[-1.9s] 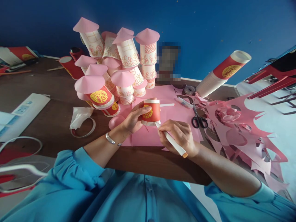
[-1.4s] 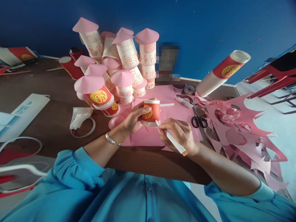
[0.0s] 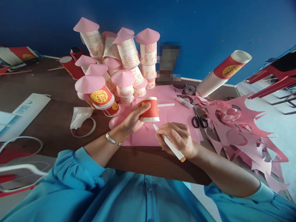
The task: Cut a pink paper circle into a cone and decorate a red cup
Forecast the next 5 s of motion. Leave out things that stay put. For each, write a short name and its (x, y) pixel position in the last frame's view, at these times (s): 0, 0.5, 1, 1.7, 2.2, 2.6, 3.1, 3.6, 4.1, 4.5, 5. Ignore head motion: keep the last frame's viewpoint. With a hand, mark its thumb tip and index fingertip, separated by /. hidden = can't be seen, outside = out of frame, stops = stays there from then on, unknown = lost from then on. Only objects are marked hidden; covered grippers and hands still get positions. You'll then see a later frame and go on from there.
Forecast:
white marker with orange end: (169, 143) (171, 142) (171, 141) (171, 139) (173, 141) (172, 139) (172, 138) (172, 140) stops
left hand: (150, 102)/(153, 104) (151, 105)/(155, 105) (152, 106)/(155, 105) (151, 106)/(156, 105) (152, 107)/(156, 103) (151, 107)/(157, 102) (153, 108)/(157, 106) (152, 108)/(157, 105) (150, 104)/(153, 103) (151, 103)/(155, 103) (151, 106)/(154, 104)

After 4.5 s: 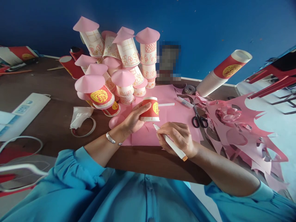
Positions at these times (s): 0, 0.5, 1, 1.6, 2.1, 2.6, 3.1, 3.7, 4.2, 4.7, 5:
left hand: (151, 103)/(155, 103) (151, 105)/(154, 104) (151, 107)/(153, 104) (152, 107)/(155, 101) (152, 108)/(157, 103) (152, 108)/(156, 99) (152, 108)/(155, 100) (148, 102)/(155, 101) (152, 105)/(152, 107) (150, 104)/(151, 107) (149, 104)/(152, 104)
right hand: (160, 131)/(159, 137) (161, 130)/(160, 134) (160, 128)/(160, 132) (161, 129)/(161, 134) (161, 128)/(161, 132) (162, 127)/(161, 131) (161, 129)/(161, 133) (160, 132)/(159, 137) (160, 131)/(160, 136) stops

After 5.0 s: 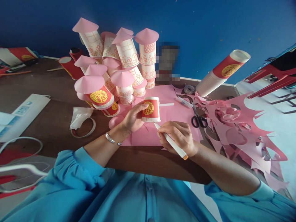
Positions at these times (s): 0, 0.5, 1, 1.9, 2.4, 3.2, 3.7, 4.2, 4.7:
left hand: (148, 104)/(152, 104) (149, 104)/(151, 106) (149, 103)/(154, 103) (150, 104)/(154, 105) (149, 104)/(154, 105) (147, 101)/(153, 102) (146, 98)/(156, 101) (150, 103)/(155, 104) (151, 105)/(155, 106)

